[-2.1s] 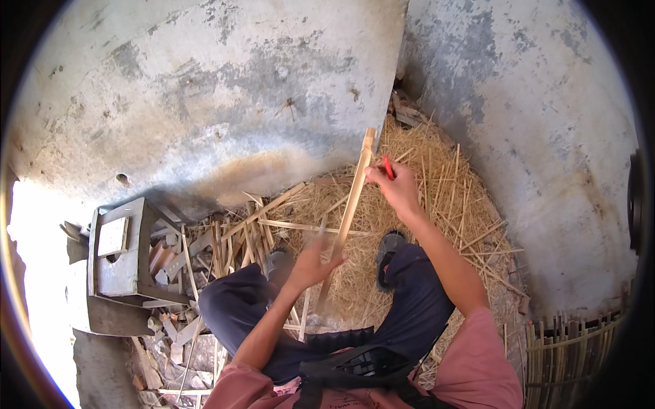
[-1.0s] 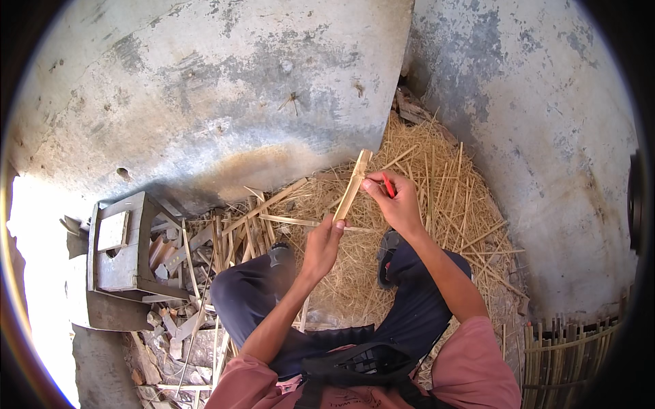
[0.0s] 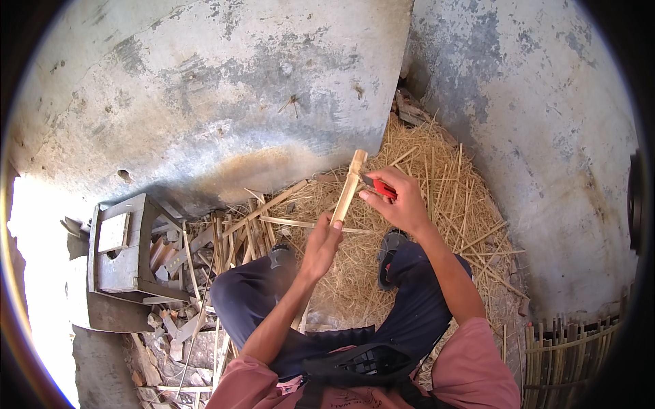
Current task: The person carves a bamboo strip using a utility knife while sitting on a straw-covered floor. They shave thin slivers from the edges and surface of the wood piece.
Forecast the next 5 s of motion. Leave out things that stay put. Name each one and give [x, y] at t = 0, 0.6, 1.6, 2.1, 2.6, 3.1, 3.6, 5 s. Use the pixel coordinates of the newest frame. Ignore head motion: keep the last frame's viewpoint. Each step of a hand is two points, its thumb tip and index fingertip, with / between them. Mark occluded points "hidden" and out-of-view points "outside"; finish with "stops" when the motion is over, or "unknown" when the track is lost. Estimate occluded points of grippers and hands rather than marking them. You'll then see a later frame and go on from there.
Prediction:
long flat bamboo strip: [344, 202] [348, 209] [337, 201] [332, 200] [331, 201] [332, 201] [334, 198] [357, 207]
red and black utility knife: [386, 190] [377, 198] [354, 217] [350, 221] [349, 222] [348, 221] [350, 214] [392, 180]
left hand: [338, 221]/[340, 229] [349, 226]/[343, 221] [358, 236]/[342, 218] [352, 234]/[340, 219] [353, 233]/[345, 218] [349, 229]/[347, 227] [352, 227]/[349, 221] [356, 231]/[346, 228]
right hand: [365, 195]/[369, 180] [353, 200]/[355, 198] [349, 225]/[352, 215] [343, 233]/[347, 219] [343, 234]/[348, 221] [342, 231]/[347, 220] [345, 221]/[350, 212] [371, 179]/[370, 178]

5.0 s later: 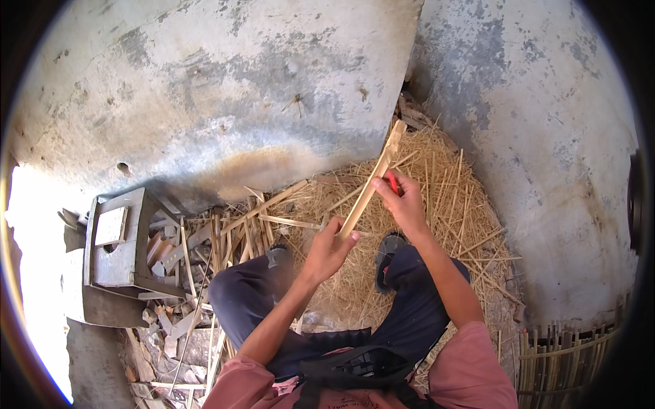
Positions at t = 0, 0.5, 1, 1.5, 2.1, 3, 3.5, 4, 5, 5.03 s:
long flat bamboo strip: [358, 210] [375, 204] [352, 182] [347, 170] [344, 169] [340, 170] [339, 171] [337, 171] [353, 201] [360, 204]
red and black utility knife: [394, 184] [445, 178] [406, 177] [354, 220] [353, 218] [352, 221] [351, 220] [350, 215] [386, 167] [398, 156]
left hand: [357, 234]/[347, 230] [356, 238]/[344, 225] [350, 229]/[344, 221] [351, 235]/[331, 205] [349, 230]/[330, 209] [346, 225]/[331, 209] [343, 223]/[330, 212] [342, 221]/[328, 213] [344, 239]/[336, 233] [347, 245]/[339, 238]
right hand: [374, 182]/[373, 180] [431, 154]/[428, 155] [392, 179]/[393, 172] [346, 230]/[349, 215] [345, 228]/[347, 214] [343, 230]/[344, 215] [340, 227]/[344, 213] [339, 222]/[345, 211] [379, 171]/[381, 165] [390, 164]/[391, 159]

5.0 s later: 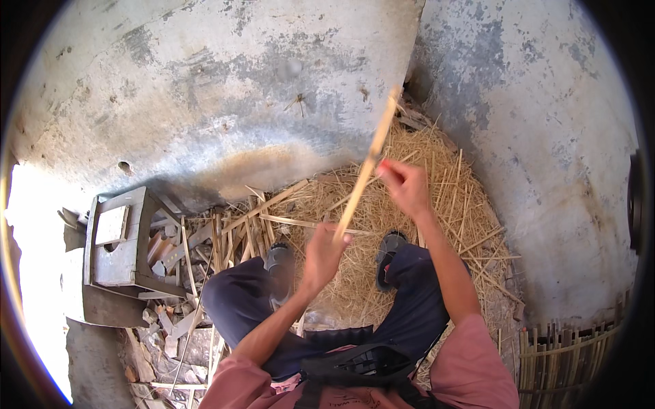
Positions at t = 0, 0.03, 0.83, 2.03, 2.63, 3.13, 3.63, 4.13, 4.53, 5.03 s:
long flat bamboo strip: [354, 199] [361, 202] [363, 202] [340, 204] [338, 203] [347, 207] stops
red and black utility knife: [387, 166] [398, 155] [443, 153] [383, 192] [409, 183] [390, 188] [385, 195] [381, 198] [386, 197] [379, 200]
left hand: [346, 237]/[338, 231] [349, 242]/[341, 236] [347, 244]/[336, 235] [334, 220]/[333, 228] [330, 216]/[335, 231] [333, 215]/[340, 233] [352, 221]/[344, 227] [354, 219]/[341, 215] [351, 217]/[338, 221] [342, 212]/[335, 224]
right hand: [380, 170]/[382, 164] [390, 162]/[392, 158] [424, 141]/[424, 135] [360, 190]/[359, 186] [391, 181]/[383, 179] [359, 196]/[365, 178] [355, 202]/[364, 185] [353, 205]/[358, 183] [359, 201]/[362, 179] [353, 209]/[356, 187]

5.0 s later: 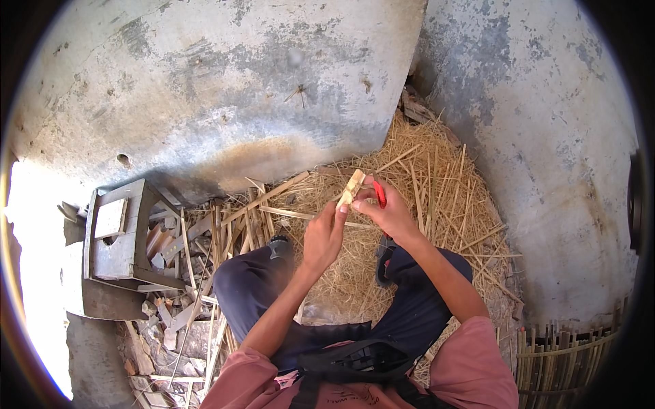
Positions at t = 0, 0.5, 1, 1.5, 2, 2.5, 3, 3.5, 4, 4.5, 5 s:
long flat bamboo strip: [346, 198] [346, 197] [347, 198] [338, 201] [343, 202] [336, 206] [340, 207] [340, 208] [338, 209] [335, 210] [331, 214]
red and black utility knife: [382, 195] [384, 195] [381, 196] [379, 209] [378, 214] [373, 205] [369, 207] [362, 210] [358, 209] [360, 206] [357, 212]
left hand: [343, 206]/[336, 218] [346, 208]/[336, 219] [342, 205]/[345, 224] [342, 204]/[346, 212] [346, 207]/[349, 211] [342, 210]/[346, 220] [343, 216]/[345, 230] [345, 219]/[343, 233] [347, 221]/[346, 233] [345, 220]/[342, 229] [355, 228]/[342, 232]
right hand: [354, 204]/[358, 180] [355, 204]/[356, 197] [356, 203]/[357, 200] [353, 207]/[350, 209] [349, 213]/[349, 216] [371, 197]/[365, 195] [359, 211]/[361, 204] [356, 215]/[360, 206] stops

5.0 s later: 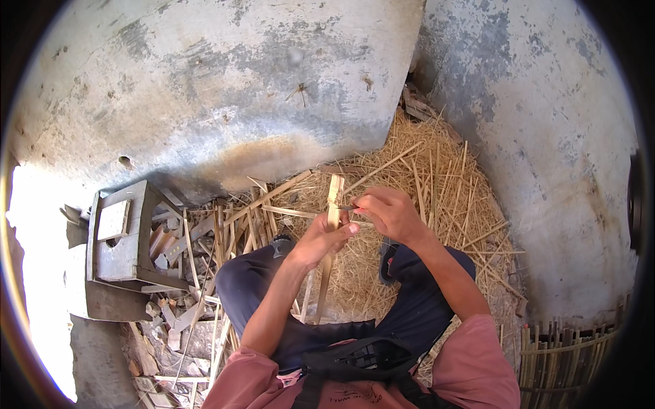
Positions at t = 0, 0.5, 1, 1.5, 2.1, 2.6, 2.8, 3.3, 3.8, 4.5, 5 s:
long flat bamboo strip: [334, 213] [334, 212] [330, 210] [341, 211] [341, 212] [336, 213] [340, 212] [340, 209] [337, 206] [356, 223] [356, 195]
red and black utility knife: [359, 210] [360, 208] [369, 198] [374, 198] [378, 201] [379, 201] [379, 202] [373, 200] [387, 191] [424, 178] [437, 180]
left hand: [358, 226]/[344, 230] [359, 223]/[348, 231] [354, 215]/[345, 224] [366, 223]/[354, 208] [369, 221]/[355, 202] [361, 217]/[351, 209] [364, 218]/[353, 206] [365, 222]/[341, 201] [345, 207]/[341, 208] [341, 211]/[349, 213] [344, 222]/[348, 221]
right hand: [358, 212]/[357, 202] [358, 210]/[363, 204] [359, 205]/[360, 198] [350, 206]/[353, 203] [356, 204]/[354, 208] [359, 195]/[352, 198] [356, 203]/[351, 201] [354, 199]/[358, 195] [364, 187]/[363, 174] [410, 156]/[406, 153] [433, 149]/[427, 150]

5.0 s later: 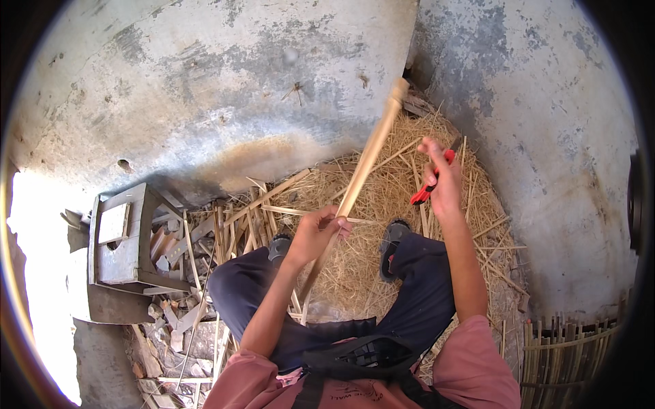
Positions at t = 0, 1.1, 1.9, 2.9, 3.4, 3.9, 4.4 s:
long flat bamboo strip: [353, 192] [353, 166] [339, 140] [352, 144] stops
red and black utility knife: [435, 176] [389, 186] [378, 186] [362, 208] [360, 208] stops
left hand: [342, 219]/[346, 218] [348, 208]/[345, 193] [328, 193]/[340, 194] [360, 224]/[348, 206] [359, 221]/[349, 210] [356, 217]/[350, 209] [355, 211]/[351, 208]
right hand: [430, 145]/[424, 146] [361, 183]/[361, 182] [372, 193]/[365, 179] [355, 220]/[355, 204] [355, 218]/[355, 206] [352, 215]/[356, 206] [351, 211]/[356, 200]

